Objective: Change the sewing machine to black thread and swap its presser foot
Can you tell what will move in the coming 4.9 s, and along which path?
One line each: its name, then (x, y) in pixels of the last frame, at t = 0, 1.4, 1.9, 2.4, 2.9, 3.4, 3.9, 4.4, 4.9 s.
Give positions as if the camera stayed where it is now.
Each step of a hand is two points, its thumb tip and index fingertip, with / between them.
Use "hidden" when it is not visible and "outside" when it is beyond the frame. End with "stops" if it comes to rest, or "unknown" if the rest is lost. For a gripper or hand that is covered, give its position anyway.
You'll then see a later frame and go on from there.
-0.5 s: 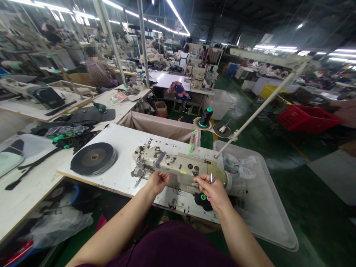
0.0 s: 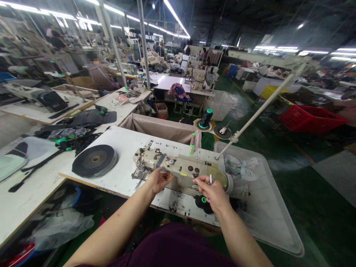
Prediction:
small metal thread snips: (210, 179) (214, 179) (212, 180) (212, 183) (215, 184) (215, 183) (211, 179) (209, 174) (211, 172)
left hand: (163, 167)/(170, 169) (174, 181)/(173, 184) (199, 172)/(199, 175) (201, 171)/(200, 172) (203, 173)/(200, 170) (203, 193)/(201, 190) (198, 187)/(196, 188) (195, 184)/(194, 183) (195, 187)/(193, 186)
right hand: (196, 178)/(195, 181) (200, 178)/(198, 180) (198, 179)/(195, 182) (197, 182)/(195, 184) (199, 182)/(197, 184) (201, 181)/(199, 183) (198, 177)/(194, 176) (196, 171)/(192, 171) (196, 169)/(195, 171)

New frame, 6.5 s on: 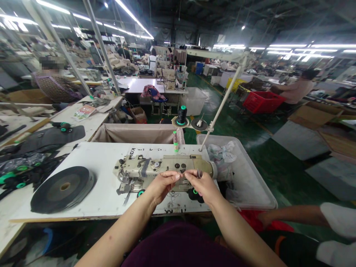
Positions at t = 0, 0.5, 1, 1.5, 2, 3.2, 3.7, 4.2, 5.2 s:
small metal thread snips: (199, 174) (198, 176) hidden hidden hidden hidden hidden hidden (183, 152)
left hand: (181, 176)/(180, 175) (184, 177)/(184, 176) (185, 167)/(182, 166) (182, 155)/(179, 158) (170, 150)/(174, 149) (169, 145)/(167, 146) (169, 142)/(168, 145) (171, 151)/(170, 153) (175, 165)/(174, 161)
right hand: (186, 173)/(184, 176) (183, 178)/(183, 181) (183, 177)/(182, 180) (182, 151)/(180, 154) (176, 145)/(176, 147) unknown

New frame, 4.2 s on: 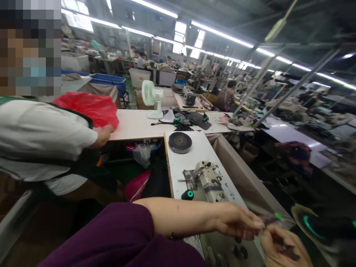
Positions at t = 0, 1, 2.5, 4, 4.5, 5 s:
black thread cone with green core: (187, 196) (187, 196) (187, 196) hidden (195, 204) (194, 214)
small metal thread snips: hidden (285, 256) outside hidden hidden (206, 252)
left hand: (265, 228)/(259, 226) (259, 244)/(258, 239) (233, 226)/(232, 229) unknown

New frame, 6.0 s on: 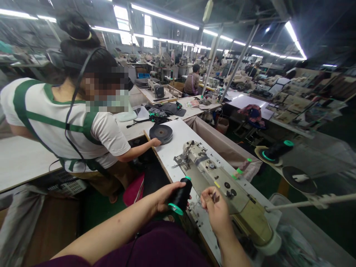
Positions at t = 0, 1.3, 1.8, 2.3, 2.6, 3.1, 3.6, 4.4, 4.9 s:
black thread cone with green core: (181, 196) (347, 210) (323, 178) (314, 178) stops
small metal thread snips: (214, 197) hidden hidden hidden hidden outside outside outside outside
left hand: (184, 181)/(189, 192) (207, 194)/(213, 195) (188, 190)/(189, 191) (190, 197)/(190, 198) (199, 202)/(200, 204) (246, 231)/(243, 228) outside (258, 255)/(248, 246) (238, 246)/(229, 238)
right hand: (204, 190)/(205, 198) outside (324, 170)/(339, 171) (308, 187)/(301, 189) (298, 206)/(289, 212) (295, 256)/(283, 262) (278, 264)/(261, 265) outside (259, 262)/(254, 262)

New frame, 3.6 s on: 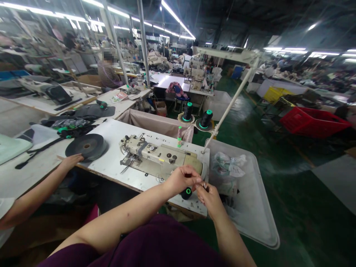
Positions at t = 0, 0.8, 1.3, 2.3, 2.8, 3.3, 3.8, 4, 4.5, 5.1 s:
small metal thread snips: (205, 186) (206, 191) (203, 191) (193, 187) (188, 183) (189, 181) (188, 185) (182, 188) (181, 186) hidden
left hand: (203, 180)/(199, 181) (186, 186)/(185, 185) (179, 190)/(177, 190) (175, 191)/(175, 189) (176, 195)/(176, 193) (173, 194)/(174, 193) (170, 186)/(171, 185) (169, 183)/(169, 183) (169, 181)/(170, 180) (170, 171)/(172, 172)
right hand: (196, 181)/(193, 189) (195, 187)/(196, 190) (190, 189)/(191, 191) (179, 187)/(180, 188) (175, 184)/(176, 184) (176, 180)/(177, 181) (176, 180)/(176, 185) (169, 186)/(169, 190) (166, 189)/(170, 193) (173, 168)/(172, 172)

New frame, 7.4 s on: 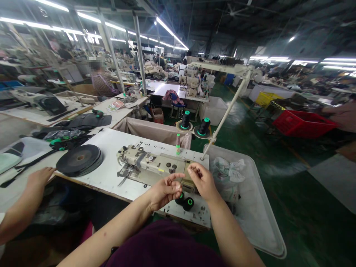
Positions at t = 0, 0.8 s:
small metal thread snips: (199, 173) (214, 148)
left hand: (181, 186)/(183, 176) (183, 189)/(182, 189)
right hand: (190, 169)/(189, 171) (210, 148)/(213, 142)

